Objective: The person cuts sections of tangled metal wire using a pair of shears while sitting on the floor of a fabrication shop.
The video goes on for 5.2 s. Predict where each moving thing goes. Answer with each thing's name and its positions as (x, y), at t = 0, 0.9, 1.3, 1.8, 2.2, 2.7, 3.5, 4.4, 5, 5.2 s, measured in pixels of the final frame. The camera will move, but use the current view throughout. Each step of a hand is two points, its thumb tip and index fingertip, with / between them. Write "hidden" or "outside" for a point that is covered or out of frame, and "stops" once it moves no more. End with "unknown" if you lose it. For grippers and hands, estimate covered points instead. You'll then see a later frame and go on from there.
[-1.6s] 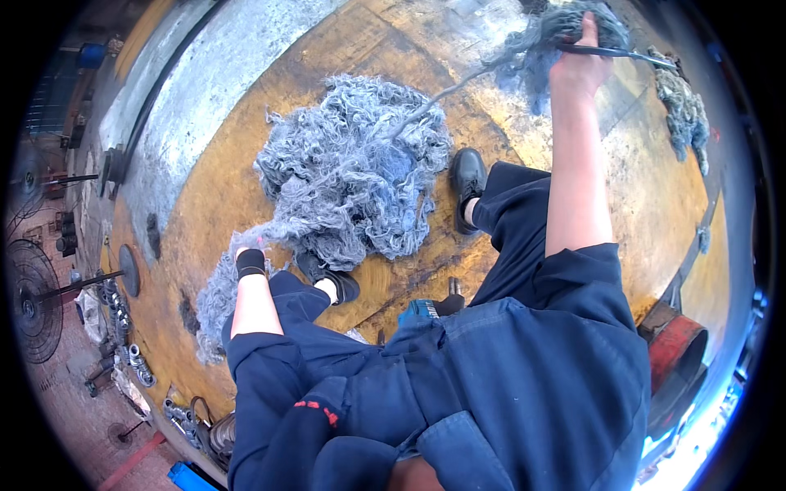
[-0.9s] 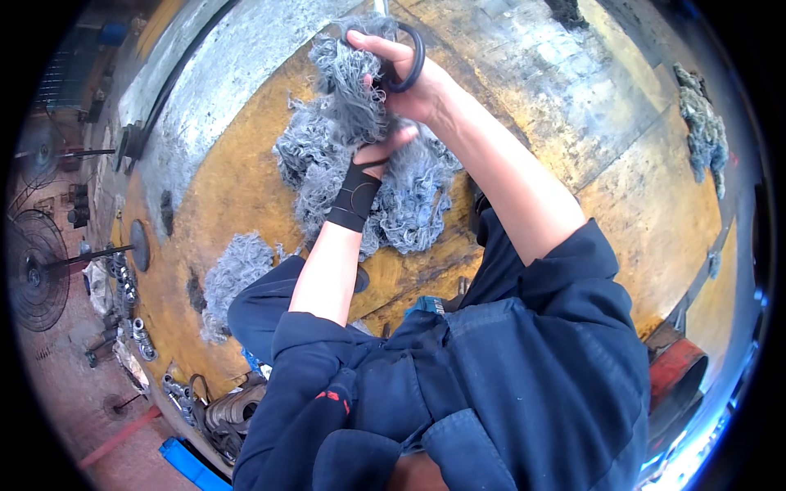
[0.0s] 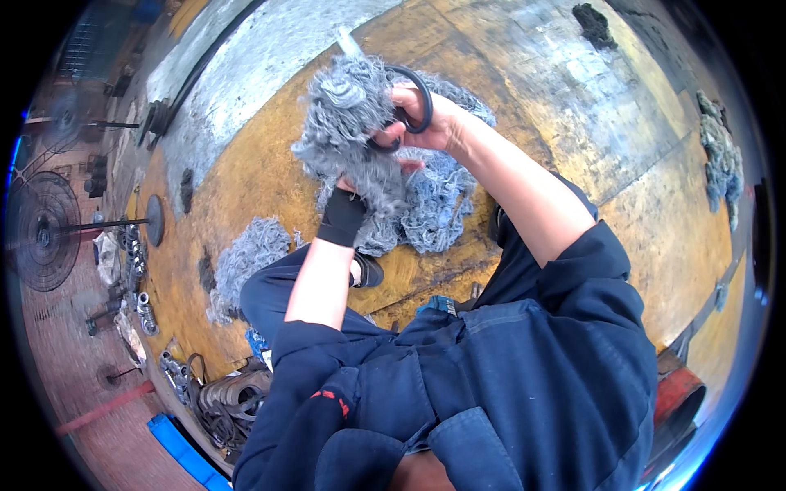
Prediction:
black-handled shears: (386, 91) (361, 127) (344, 139) (429, 63) (429, 60) (444, 62) (403, 73) (337, 93) (346, 99) (331, 125)
clump of tangled grey strands: (349, 123) (316, 136) (245, 123) (206, 300) hidden hidden hidden hidden hidden hidden
clump of tangled grey strands: hidden hidden hidden hidden hidden hidden (318, 130) (291, 114) (262, 116) (241, 114)
left hand: (368, 138)/(395, 130) (300, 140)/(316, 131) (218, 146)/(248, 116) (191, 301)/(201, 293) (191, 280)/(195, 287) (363, 199)/(332, 158) (296, 134)/(293, 120) (251, 112)/(273, 99) (229, 133)/(253, 113) (214, 134)/(233, 114)
right hand: (375, 100)/(372, 104) (364, 135)/(357, 123) (327, 154)/(336, 156) (407, 75)/(414, 80) (407, 69)/(415, 73) (425, 37)/(430, 58) (374, 75)/(390, 78) (327, 130)/(338, 107) (322, 87)/(322, 108) (309, 126)/(313, 139)

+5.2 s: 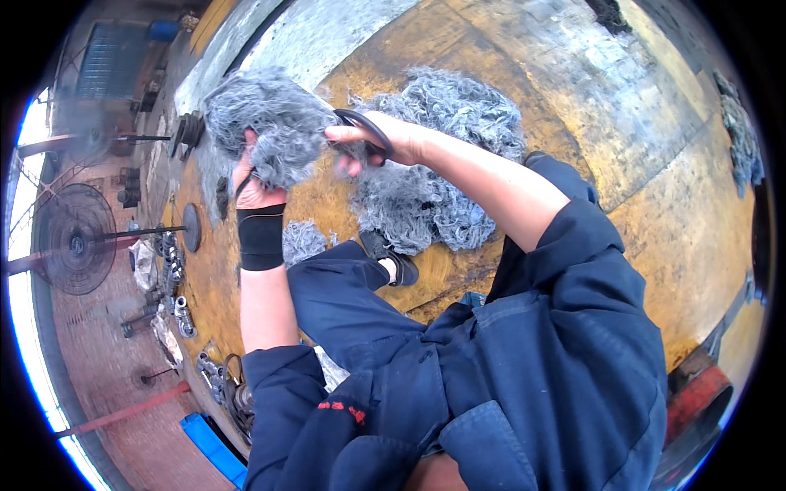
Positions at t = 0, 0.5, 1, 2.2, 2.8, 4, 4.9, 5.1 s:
black-handled shears: (354, 128) (400, 82) (465, 56) (414, 90) (425, 87) (363, 119) (385, 139) (371, 144)
clump of tangled grey strands: (268, 123) (218, 220) (226, 338) hidden hidden hidden hidden hidden
clump of tangled grey strands: hidden hidden hidden hidden hidden (367, 140) (315, 136) (314, 142)
left hand: (244, 142)/(260, 123) (210, 232)/(205, 217) (216, 344)/(220, 340) (398, 194)/(385, 180) (445, 184)/(431, 176) (400, 149)/(374, 129) (269, 139)/(284, 121) (274, 148)/(292, 132)
right hand: (332, 130)/(339, 142) (392, 103)/(398, 100) (442, 57)/(451, 63) (394, 100)/(408, 99) (415, 96)/(430, 103) (349, 136)/(370, 148) (359, 133)/(350, 154) (363, 176)/(370, 165)

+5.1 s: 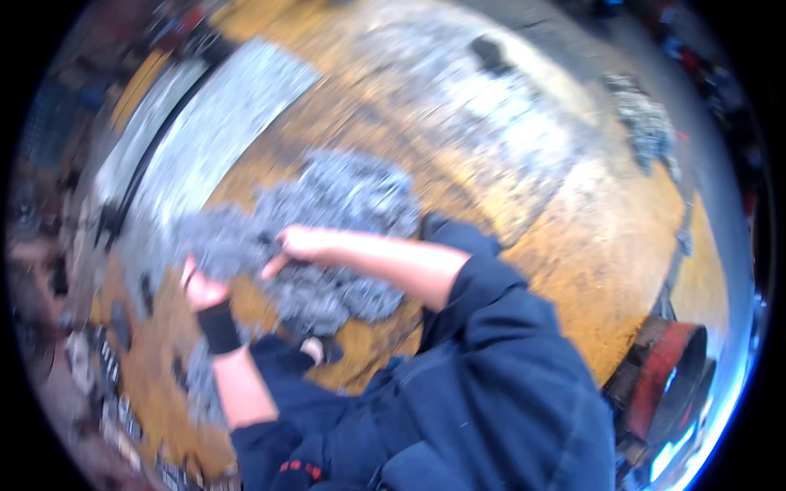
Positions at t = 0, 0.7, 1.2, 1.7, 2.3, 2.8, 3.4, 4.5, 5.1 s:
black-handled shears: (273, 239) (276, 217) (280, 200) (288, 218) (262, 227) (268, 229) (271, 251) (311, 200) (309, 186)
clump of tangled grey strands: (224, 242) (246, 252) (228, 269) (234, 228) (295, 292) (202, 280) (220, 259) (214, 430) hidden
left hand: (190, 248)/(203, 232) (172, 266)/(188, 246) (215, 273)/(210, 261) (227, 266)/(226, 244) (248, 293)/(257, 272) (203, 290)/(205, 278) (208, 285)/(217, 261) (220, 437)/(218, 438) (165, 349)/(154, 352)
right hand: (269, 270)/(275, 258) (257, 235)/(251, 250) (271, 234)/(277, 225) (271, 236)/(271, 233) (269, 263)/(268, 252) (265, 263)/(270, 255) (266, 274)/(270, 273) (304, 217)/(316, 206) (291, 203)/(305, 197)

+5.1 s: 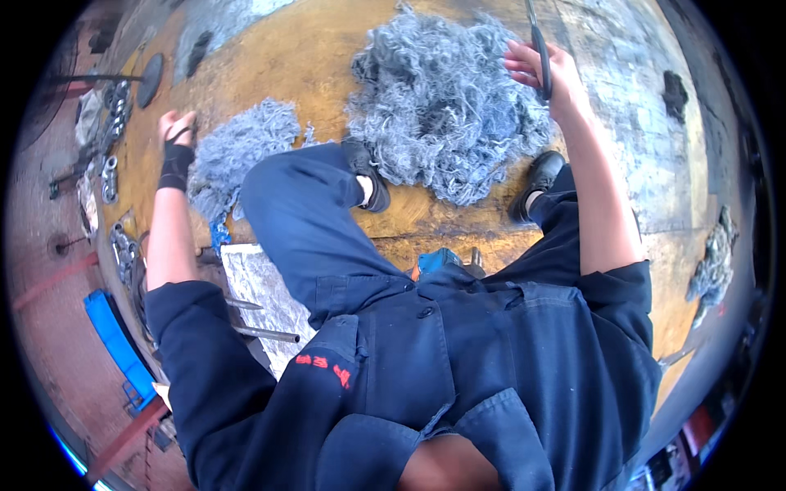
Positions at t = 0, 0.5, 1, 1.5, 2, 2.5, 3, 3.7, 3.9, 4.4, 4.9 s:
black-handled shears: (539, 49) (542, 58) (549, 62) (567, 37) (534, 31) (628, 42) (653, 44) (625, 40) (673, 71) (701, 112) (602, 30)
clump of tangled grey strands: hidden hidden (431, 149) outside (481, 30) (489, 21) (572, 33) (544, 45) (586, 48) (364, 17) (307, 16)
left hand: (194, 111)/(177, 111) (413, 184)/(416, 148) (422, 138)/(425, 123) outside (440, 7)/(444, 12) outside (376, 10)/(367, 1) (482, 113)/(492, 91) (476, 90)/(482, 80) (317, 24)/(327, 19) (263, 16)/(280, 1)
right hand: (514, 46)/(516, 51) (520, 46)/(519, 56) (528, 55)/(523, 67) (547, 22)/(544, 36) (510, 30)/(508, 27) (614, 25)/(606, 25) (663, 37)/(627, 5) (634, 22)/outside (689, 52)/(651, 11) (710, 95)/(698, 80) (588, 14)/(581, 37)

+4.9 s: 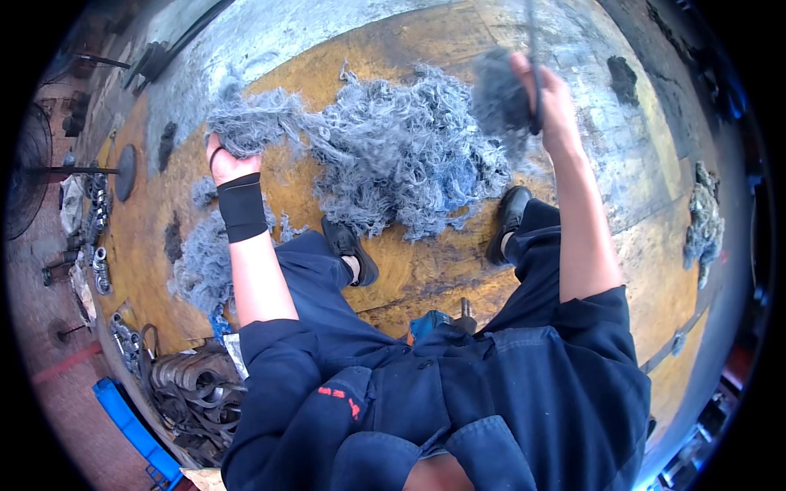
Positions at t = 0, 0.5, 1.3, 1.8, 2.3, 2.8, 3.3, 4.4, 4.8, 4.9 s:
black-handled shears: (534, 68) (388, 115) (448, 74) (460, 71) (433, 94) (425, 104) (444, 102) (552, 95) (558, 97) (548, 96)
clump of tangled grey strands: (255, 120) (272, 83) (396, 114) (355, 101) (333, 80) (382, 106) (264, 155) hidden hidden hidden
clump of tangled grey strands: hidden hidden hidden hidden hidden hidden hidden hidden (406, 188) (408, 161)
left hand: (215, 127)/(227, 108) (224, 98)/(242, 73) (407, 120)/(407, 99) (322, 92)/(341, 71) (340, 92)/(331, 67) (421, 142)/(384, 81) (251, 152)/(246, 150) (444, 215)/(409, 166) (402, 193)/(400, 182) (381, 164)/(390, 154)
right hand: (517, 58)/(516, 80) (369, 151)/(399, 120) (424, 89)/(411, 79) (439, 54)/(425, 83) (406, 111)/(416, 108) (414, 119)/(410, 118) (425, 115)/(421, 113) (545, 64)/(532, 75) (548, 62)/(541, 73) (541, 64)/(537, 71)

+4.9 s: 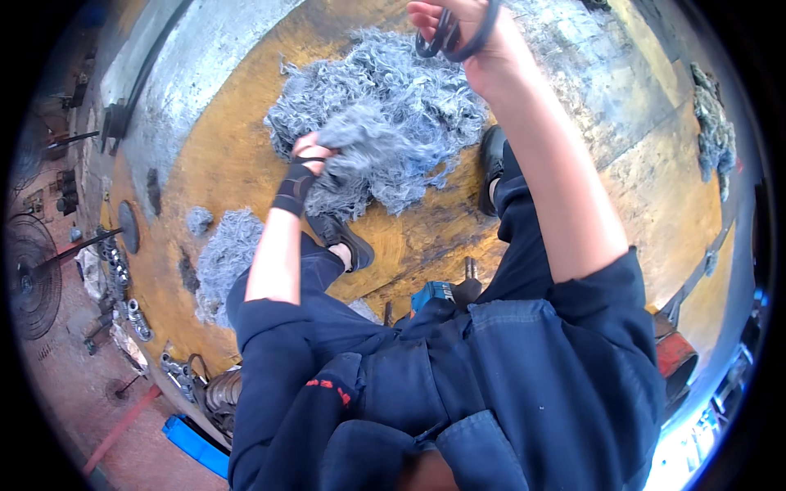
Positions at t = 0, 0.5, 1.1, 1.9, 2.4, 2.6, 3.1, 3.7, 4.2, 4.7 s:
black-handled shears: (454, 20) (367, 30) (272, 113) (313, 110) (363, 114) (419, 104) (377, 78) outside (249, 89) (352, 47)
clump of tangled grey strands: (359, 137) (173, 133) (121, 151) (334, 188) (200, 148) (189, 163) (174, 191) (182, 161) (278, 149) (269, 139)
tuft of dark grey strands: hidden hidden hidden hidden hidden hidden (400, 89) (265, 12) hidden hidden
left hand: (331, 151)/(338, 136) (155, 159)/(151, 129) (98, 198)/(111, 160) (314, 186)/(331, 156) (188, 168)/(196, 149) (175, 189)/(181, 173) (165, 218)/(165, 201) (173, 176)/(173, 160) (242, 145)/(269, 120) (223, 151)/(238, 123)
right hand: outside (324, 59)/(372, 62) (278, 151)/(269, 139) (325, 130)/(329, 116) (350, 132)/(359, 126) (409, 118)/(426, 108) (380, 94)/(396, 79) outside (235, 126)/(261, 100) (315, 58)/(339, 61)

